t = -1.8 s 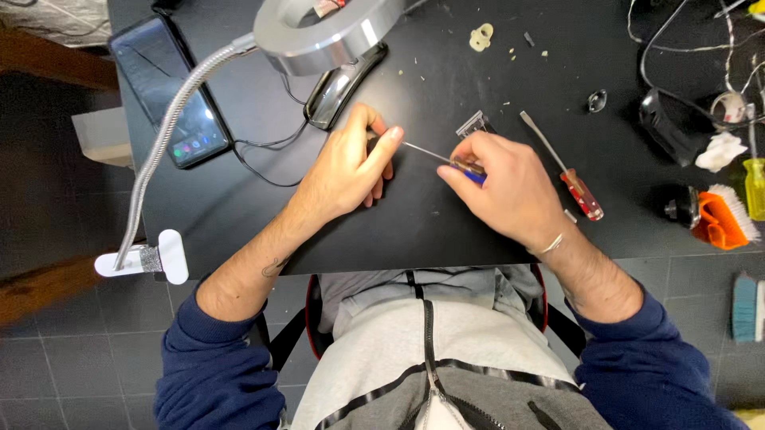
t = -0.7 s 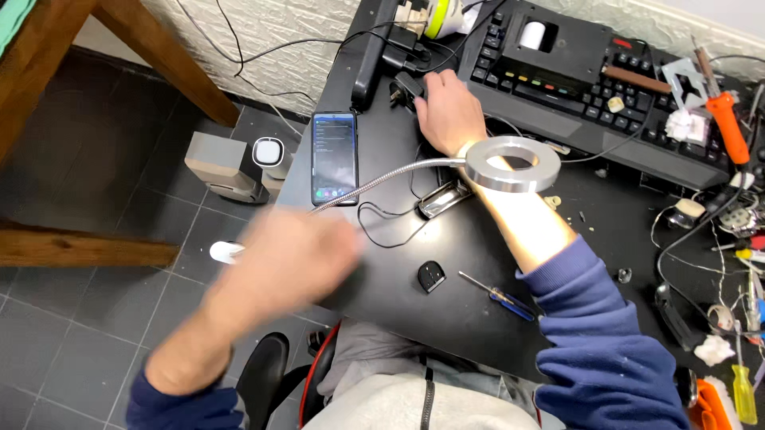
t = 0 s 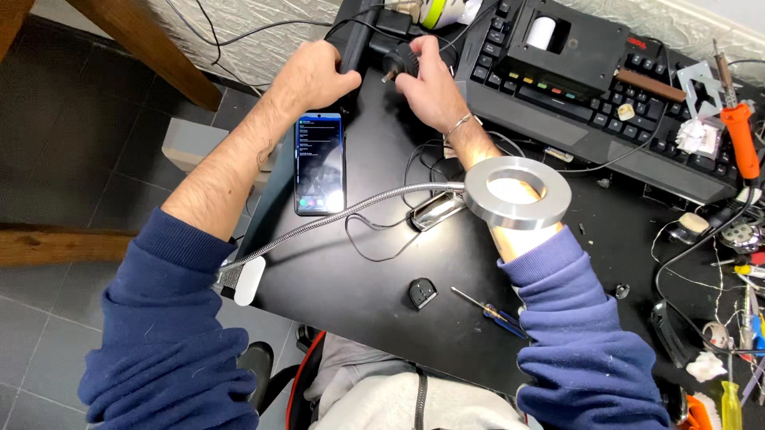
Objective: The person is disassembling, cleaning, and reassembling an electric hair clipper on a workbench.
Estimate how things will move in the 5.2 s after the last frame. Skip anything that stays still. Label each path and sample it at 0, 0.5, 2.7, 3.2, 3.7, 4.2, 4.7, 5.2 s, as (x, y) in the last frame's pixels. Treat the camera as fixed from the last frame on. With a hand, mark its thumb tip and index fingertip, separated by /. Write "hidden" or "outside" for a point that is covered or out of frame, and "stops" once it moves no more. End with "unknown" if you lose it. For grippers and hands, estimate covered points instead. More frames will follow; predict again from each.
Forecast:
hair clipper body: (436, 210) (436, 210) (436, 210) (442, 214) (459, 231) (503, 234) (509, 241) (506, 244)
black power adapter: (402, 61) (373, 73) (366, 97) (366, 97) (366, 97) (366, 97) hidden hidden
thin black charging cable: (378, 227) (378, 227) (378, 227) (378, 227) (435, 210) (441, 210) (421, 168) (415, 172)
right hand: (403, 83)/(411, 57) (377, 94)/(377, 67) (471, 182)/(454, 161) (465, 224)/(452, 198) (476, 228)/(468, 213) (509, 234)/(505, 219) (504, 247)/(529, 259) (486, 249)/(518, 267)

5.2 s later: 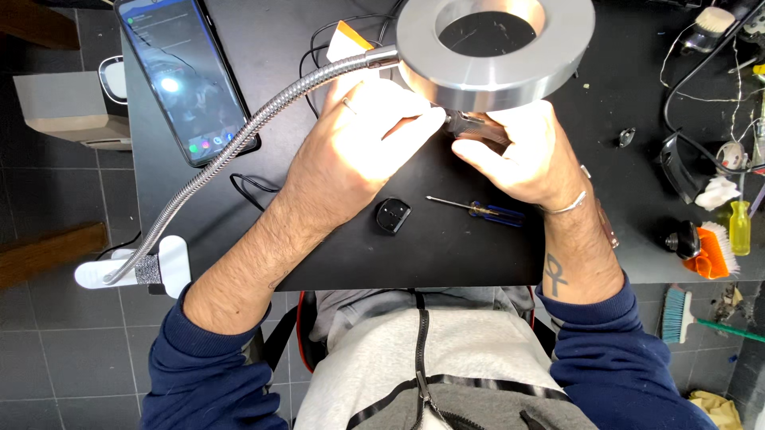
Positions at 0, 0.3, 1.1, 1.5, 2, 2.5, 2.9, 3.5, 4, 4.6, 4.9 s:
hair clipper body: (480, 127) (477, 127) (478, 120) (487, 122) (478, 125) (468, 120) (470, 131) (466, 109) (446, 87) (366, 17) (370, 32)
thin black charging cable: (320, 57) (320, 57) (315, 58) (316, 61) (322, 81) (349, 69) (354, 77) (387, 93) (369, 108) (226, 149) (227, 145)
left hand: (419, 118)/(433, 113) (416, 116)/(432, 112) (419, 114)/(424, 102) (422, 124)/(435, 107) (425, 131)/(433, 108) (418, 121)/(416, 109) (428, 127)/(424, 131) (416, 112)/(414, 101) (359, 60)/(347, 64) (326, 60)/outside (318, 80)/outside
right hand: (457, 142)/(501, 154) (453, 145)/(481, 153) (461, 137)/(511, 142) (458, 146)/(496, 134) (451, 154)/(468, 108) (439, 147)/(458, 100) (436, 151)/(453, 98) (432, 131)/(469, 101) (425, 112)/(473, 114) (335, 59)/outside (352, 81)/outside

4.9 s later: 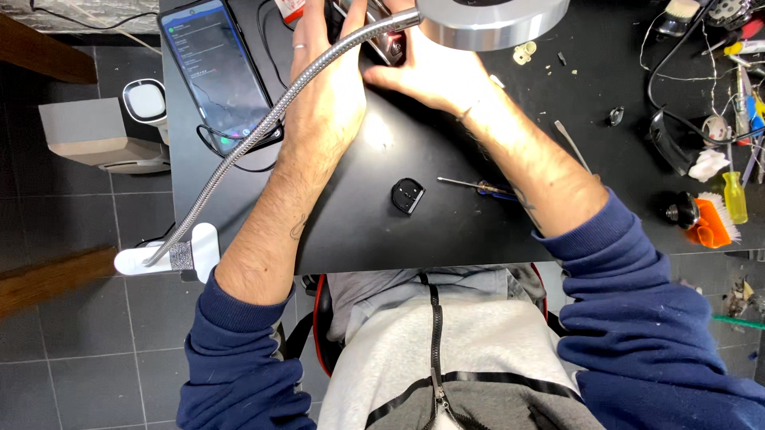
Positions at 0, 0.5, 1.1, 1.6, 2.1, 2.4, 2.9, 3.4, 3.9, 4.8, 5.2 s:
black clipper head attachment: (406, 195) (406, 195) (406, 195) (407, 194) (411, 189) (480, 120) (468, 136) (473, 143) (475, 137) stops
hair clipper body: (380, 33) (417, 51) stops
thin black charging cable: (251, 143) (338, 121) stops
tiny screw: hidden hidden (544, 114) (544, 114) (544, 114) (544, 113) (544, 111) (541, 111) (556, 108) (522, 130) (520, 137)
left hand: (338, 72)/outside (359, 60)/outside (389, 89)/(395, 48) (431, 204)/(406, 160) (433, 194)/(436, 174) (505, 132)/(513, 112) (488, 153)/(500, 113) (492, 153)/(506, 119) (492, 152)/(507, 111) (499, 133)/(501, 97) (499, 135)/(500, 97)
right hand: (367, 73)/outside (458, 112)/(469, 65) (531, 219)/(537, 226) (531, 214)/(529, 202) (552, 209)/(553, 196) (588, 113)/(583, 110) (554, 109)/(551, 102) (549, 104)/(550, 105) (570, 98)/(578, 100) (537, 118)/(535, 123) (538, 129)/(533, 129)

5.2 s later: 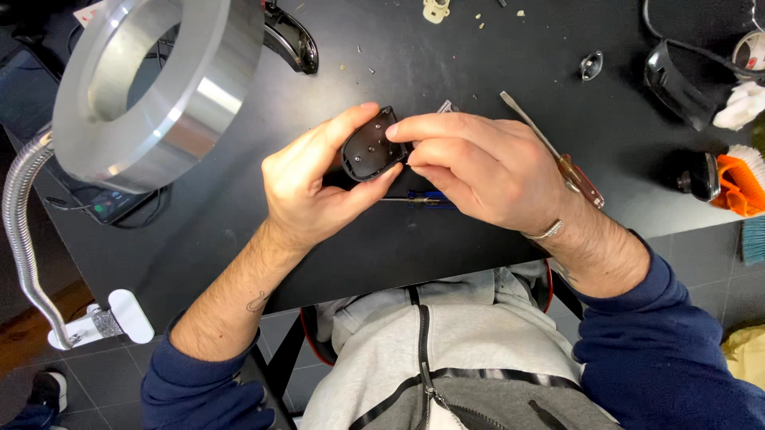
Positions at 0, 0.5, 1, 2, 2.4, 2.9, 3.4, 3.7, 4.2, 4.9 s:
black clipper head attachment: (372, 147) (372, 146) (377, 147) (369, 140) (364, 136) (364, 139) (373, 139) (381, 124) (375, 119) (379, 130)
tiny screw: (406, 164) (419, 159) (419, 162) (413, 157) (410, 158) (428, 150) (427, 135) (441, 124) (426, 133) (407, 146)
left hand: (393, 153)/(370, 113) (398, 161)/(373, 112) (400, 161)/(377, 111) (400, 156)/(370, 108) (394, 150)/(363, 103) (394, 153)/(363, 103) (392, 146)/(371, 104) (377, 135)/(363, 83) (384, 136)/(360, 79) (396, 164)/(386, 99)
right hand: (420, 157)/(416, 155) (429, 152)/(427, 152) (428, 154)/(430, 153) (419, 150)/(412, 131) (416, 154)/(414, 141) (437, 147)/(429, 137) (434, 133)/(436, 128) (449, 120)/(448, 114) (436, 127)/(436, 127) (417, 138)/(422, 138)

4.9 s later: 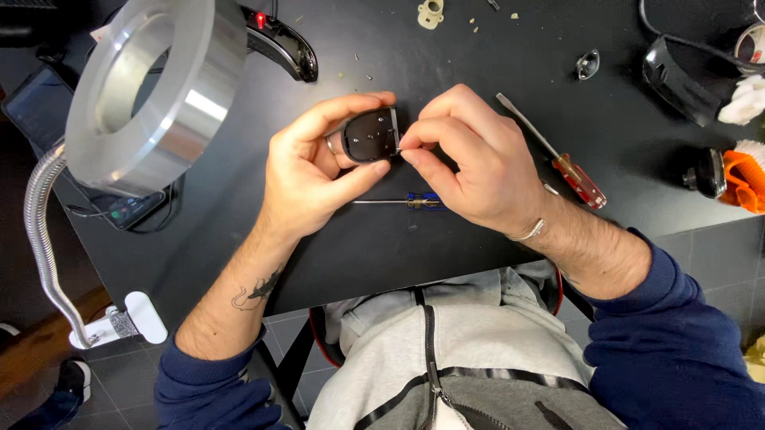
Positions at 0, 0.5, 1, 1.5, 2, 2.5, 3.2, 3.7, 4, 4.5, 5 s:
black clipper head attachment: (371, 135) (384, 139) (388, 153) stops
left hand: (388, 167)/(376, 105) (392, 173)/(384, 114) (407, 200)/(385, 137) (410, 196)/(387, 140) (404, 201)/(382, 136) stops
right hand: (407, 141)/(412, 142) (408, 125)/(414, 138) (407, 125)/(413, 137) (406, 127)/(412, 137) (401, 132)/(409, 139) (408, 135)/(409, 143) (404, 134)/(410, 141) stops

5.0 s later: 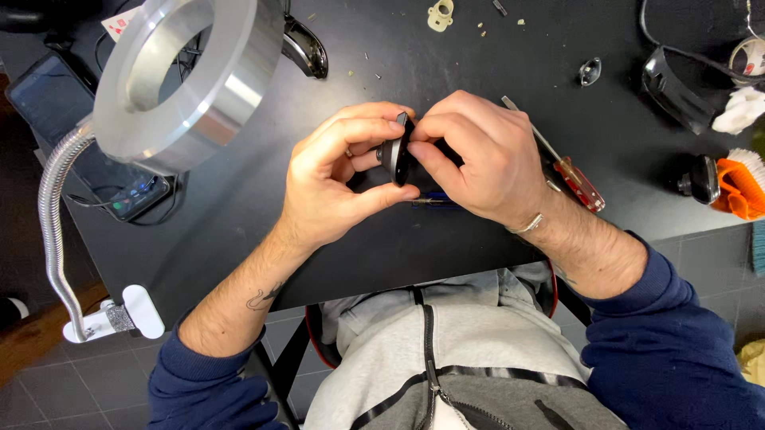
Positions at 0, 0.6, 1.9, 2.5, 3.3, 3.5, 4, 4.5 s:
blue-handled screwdriver: (424, 199) (424, 199) (410, 200) (401, 172) (440, 131) (435, 136) (436, 130) (418, 139)
black clipper head attachment: (398, 150) (399, 154) (330, 100) (328, 103) (395, 159) (393, 164) (372, 153) (339, 124)
silver-toothed trimmer blade head: hidden hidden (445, 123) (451, 110) (449, 101) stops
left hand: (416, 198)/(399, 133) (417, 199)/(401, 134) (297, 92)/(334, 56) (301, 86)/(337, 71) (389, 166)/(418, 124) (395, 168)/(424, 129) (353, 125)/(415, 111) (350, 127)/(358, 105)
right hand: (413, 131)/(424, 138) (413, 130)/(425, 140) (397, 202)/(421, 183) (408, 173)/(409, 166) (419, 140)/(421, 140) (414, 143)/(417, 142) (428, 138)/(412, 122) (417, 135)/(426, 133)

